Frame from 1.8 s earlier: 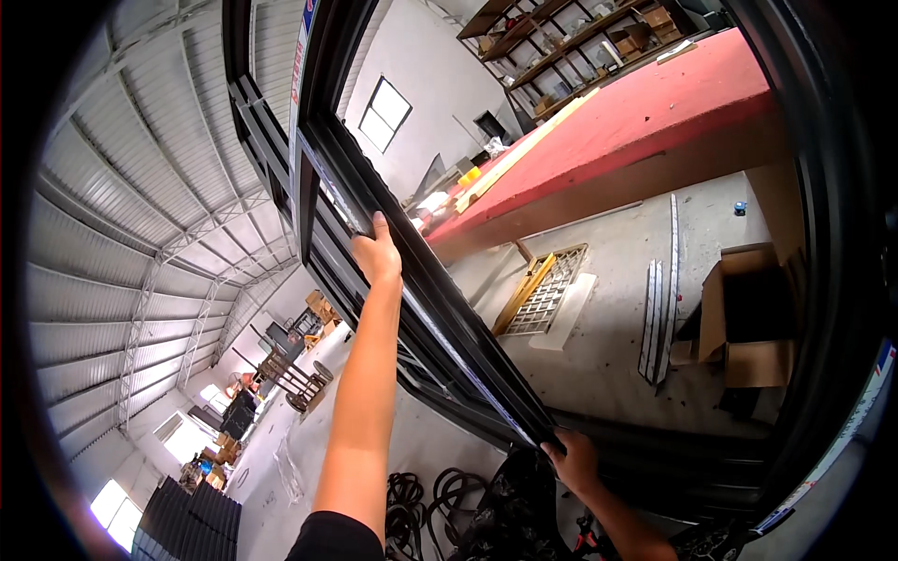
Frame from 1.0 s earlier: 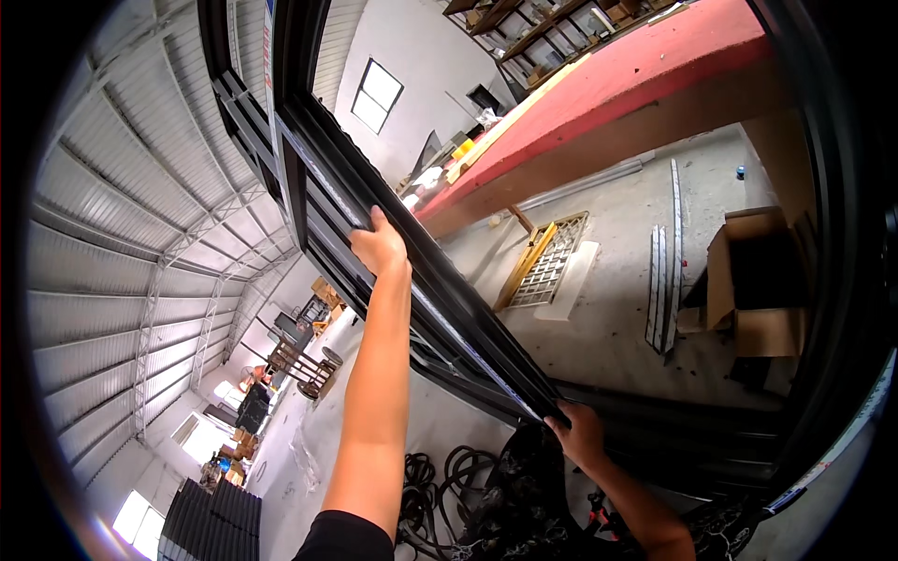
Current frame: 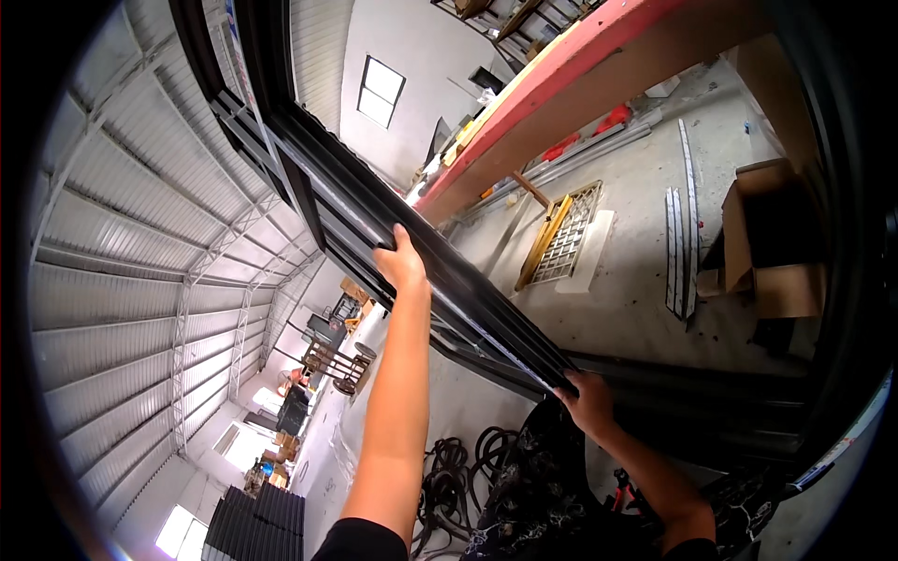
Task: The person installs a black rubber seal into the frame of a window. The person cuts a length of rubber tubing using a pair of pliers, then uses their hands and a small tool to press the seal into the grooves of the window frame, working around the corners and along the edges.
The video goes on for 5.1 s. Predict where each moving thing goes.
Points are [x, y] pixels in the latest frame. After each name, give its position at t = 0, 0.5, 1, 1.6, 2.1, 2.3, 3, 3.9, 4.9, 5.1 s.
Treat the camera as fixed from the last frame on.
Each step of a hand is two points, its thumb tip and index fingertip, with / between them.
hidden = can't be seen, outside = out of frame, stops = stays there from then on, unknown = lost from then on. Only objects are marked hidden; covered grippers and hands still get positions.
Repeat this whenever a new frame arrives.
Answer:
black aluminium window sash: [438, 273] [446, 277] [454, 291] [464, 293] [470, 298] [470, 303] [473, 296] [428, 214] [428, 221] [428, 222]
black rubber seal strip: [449, 266] [455, 267] [461, 281] [476, 285] [481, 294] [480, 298] [483, 288] [451, 209] hidden hidden
left hand: [394, 220]/[388, 241] [404, 231]/[395, 253] [414, 241]/[407, 259] [429, 256]/[417, 267] [445, 260]/[418, 260] [442, 259]/[417, 267] [435, 247]/[422, 251] [414, 247]/[441, 221] [411, 247]/[423, 214] [413, 247]/[425, 214]
right hand: [556, 390]/[567, 372] [553, 386]/[565, 369] [554, 381]/[565, 363] [551, 386]/[562, 365] [549, 381]/[555, 363] [546, 383]/[553, 364] [557, 383]/[565, 354] [458, 295]/[457, 252] [451, 273]/[451, 230] [450, 275]/[448, 233]

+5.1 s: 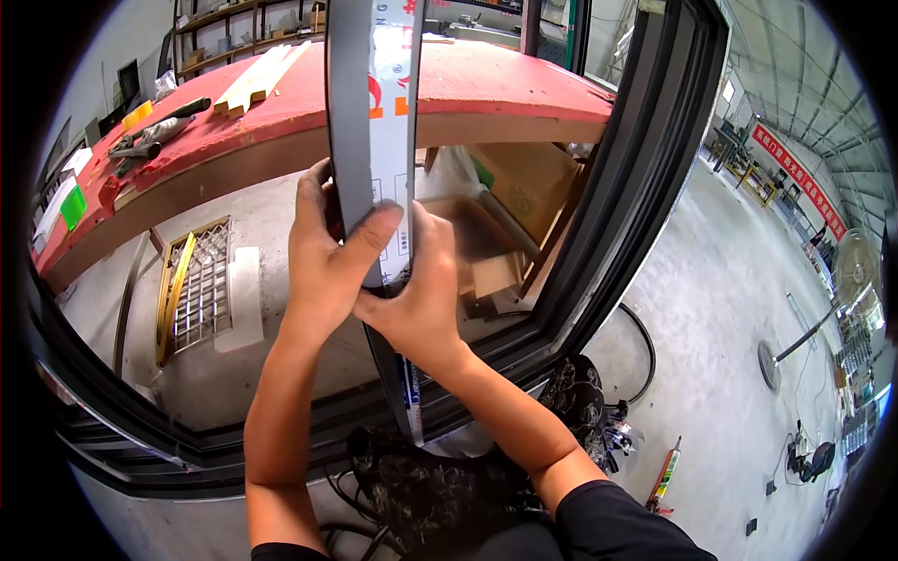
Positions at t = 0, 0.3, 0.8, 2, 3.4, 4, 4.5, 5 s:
black aluminium window sash: [376, 175] [381, 232] [323, 269] [346, 333] [347, 306] [390, 330] [383, 346] [377, 351]
black rubber seal strip: hidden hidden [332, 277] [347, 321] [345, 284] [384, 298] [380, 326] [374, 332]
left hand: [393, 208]/[347, 161] [393, 206]/[341, 167] [319, 267]/[277, 250] [315, 267]/[271, 299] [321, 298]/[277, 319] [384, 351]/[402, 306] [368, 320]/[382, 309] [372, 330]/[386, 316]
right hand: [347, 285]/[413, 200] [398, 368]/[425, 314] [411, 364]/[411, 354] [394, 373]/[396, 370] [414, 357]/[403, 318] [408, 352]/[401, 327] [391, 349]/[384, 327] [382, 363]/[361, 351]

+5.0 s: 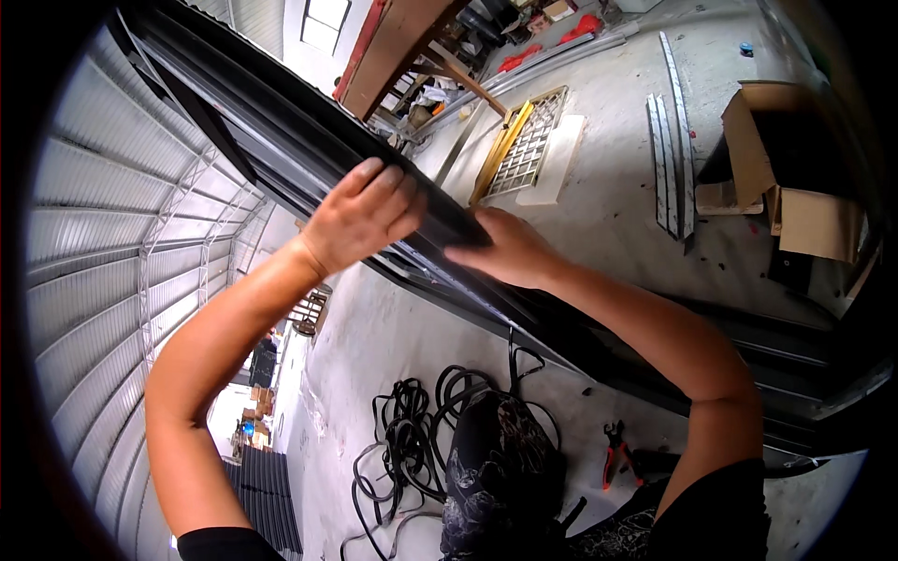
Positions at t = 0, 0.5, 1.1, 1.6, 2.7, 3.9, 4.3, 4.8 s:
black aluminium window sash: [432, 238] [422, 235] [433, 242] [427, 241] [436, 247] [409, 231] [432, 242] [478, 273]
black rubber seal strip: [441, 217] [442, 215] [451, 224] [443, 219] [444, 227] [413, 208] [438, 221] [483, 251]
left hand: [398, 214]/[417, 203] [430, 237]/[444, 228] [450, 259]/[466, 249] [457, 262]/[473, 252] [411, 233]/[434, 217] [360, 187]/[375, 169] [377, 203]/[397, 182] [547, 342]/[568, 330]
right hand: [448, 253]/[465, 235] [479, 293]/[487, 257] [527, 317]/[534, 285] [525, 313]/[535, 287] [524, 314]/[539, 284] [524, 317]/[542, 288] [524, 315]/[544, 285] [588, 353]/[613, 339]

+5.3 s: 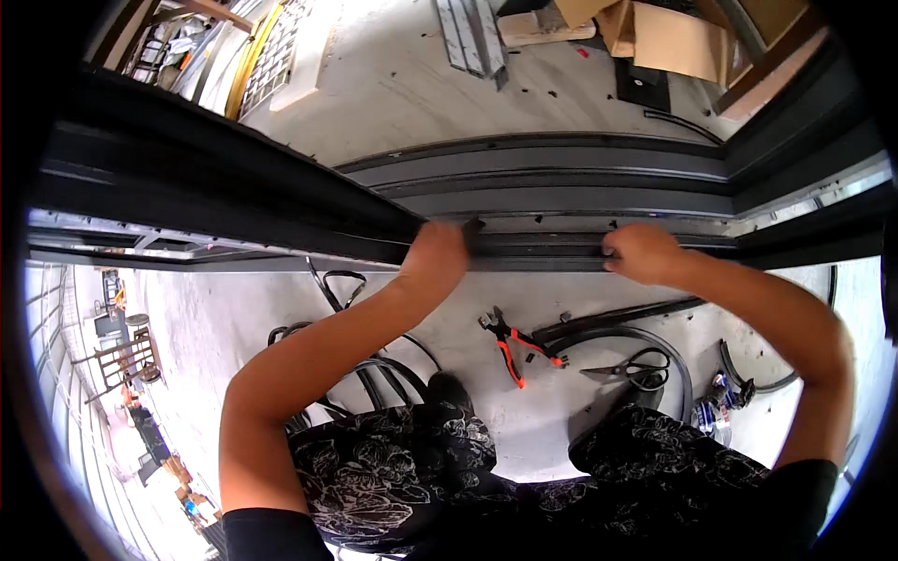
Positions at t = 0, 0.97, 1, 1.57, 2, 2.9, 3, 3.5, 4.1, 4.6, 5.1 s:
black aluminium window sash: [281, 208] [332, 240] [337, 240] [321, 230] stops
black rubber seal strip: [302, 189] [343, 232] [348, 232] [328, 273] [322, 235] [332, 231] [352, 231] [375, 217] [136, 118] [123, 81] [166, 129]
black scissors: [634, 370] [634, 370] [634, 370] [618, 373] [624, 368] [568, 352] [555, 361] [561, 326] [598, 292] [605, 274] [622, 270]
left hand: [446, 257]/[446, 244] [430, 282]/[437, 275] [431, 283]/[438, 277] [440, 319]/[450, 315] [429, 291]/[435, 282] [445, 289]/[455, 281] [469, 294]/[484, 287] [539, 284]/[564, 270] [582, 255]/[605, 233] [577, 247]/[602, 225] [605, 243]/[603, 201]
right hand: [604, 271]/[611, 259] [557, 381]/[557, 375] [569, 386]/[568, 378] [638, 378]/[629, 356] [641, 380]/[641, 365] [565, 376]/[552, 359] [553, 379]/[544, 366] [549, 340]/[544, 322] [595, 287]/[589, 268] [603, 278]/[601, 263] [620, 271]/[617, 257]

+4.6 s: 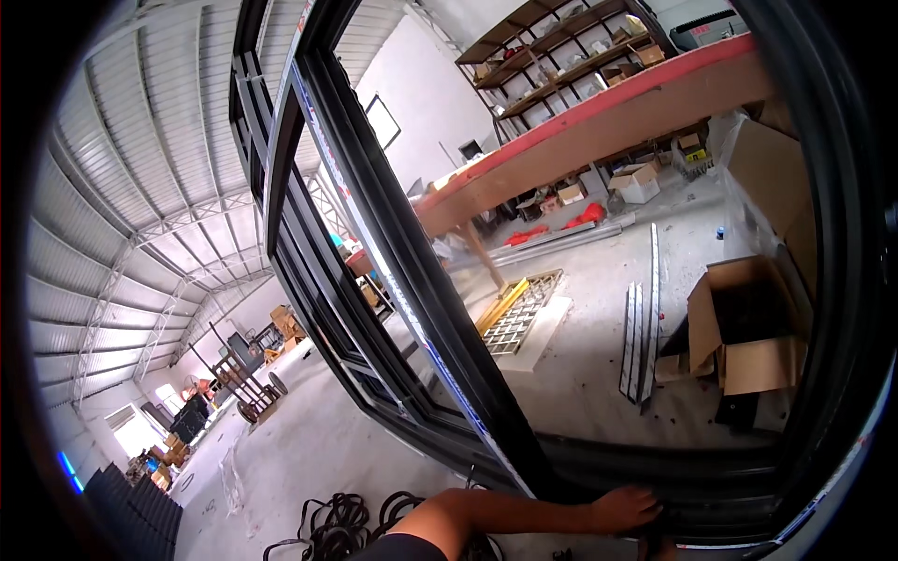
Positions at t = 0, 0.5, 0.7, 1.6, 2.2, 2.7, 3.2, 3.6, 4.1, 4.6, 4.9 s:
black aluminium window sash: [414, 288] [414, 288] [414, 288] [414, 288] [414, 288] [414, 288] [414, 288] [477, 431] [477, 437] stops
black rubber seal strip: [442, 302] [459, 353] [461, 412] [537, 452] [538, 449] [501, 438] [471, 431] [470, 433] [460, 437] stops
black scissors: [651, 541] [662, 538] [635, 542] [649, 547] [650, 540] outside outside outside stops
left hand: [637, 518]/[657, 506] [651, 513]/[660, 489] [636, 505]/[630, 488] [655, 507]/[652, 506] [652, 507]/[649, 504] [603, 503]/[613, 489] [537, 493]/[536, 493] stops
right hand: [646, 541]/[651, 534] [659, 536]/[661, 528] [637, 537]/[643, 532] [642, 538]/[647, 542] [642, 530]/[647, 534] outside outside [551, 552]/[552, 557] [541, 508]/[522, 510] [545, 506]/[526, 504] [543, 507]/[527, 503]

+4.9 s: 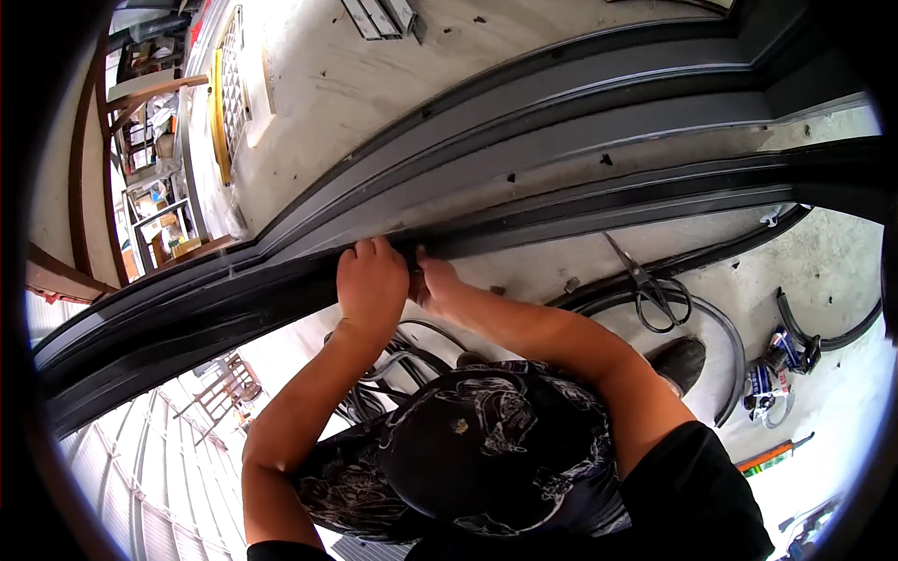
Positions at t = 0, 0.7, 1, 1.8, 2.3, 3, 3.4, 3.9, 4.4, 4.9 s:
black aluminium window sash: [253, 302] [262, 303] [264, 301] [236, 302] [239, 299] [244, 291] [250, 273] [268, 276] stops
black rubber seal strip: [267, 290] [276, 289] [278, 287] [257, 283] [259, 280] [248, 272] [249, 266] [268, 265] stops
left hand: [387, 268]/[384, 261] [391, 265]/[387, 262] [394, 262]/[388, 262] [350, 286]/[351, 258] [355, 281]/[356, 254] [357, 329]/[333, 316] [372, 277]/[325, 270] [375, 273]/[331, 270] [360, 268]/[326, 274] [378, 269]/[328, 273]
right hand: [418, 245]/[399, 256] [418, 248]/[398, 259] [413, 247]/[390, 257] [397, 249]/[378, 257] [405, 246]/[387, 260] [414, 239]/[412, 229] [406, 255]/[405, 251] [392, 255]/[396, 251] [389, 255]/[395, 251] [392, 263]/[398, 253]

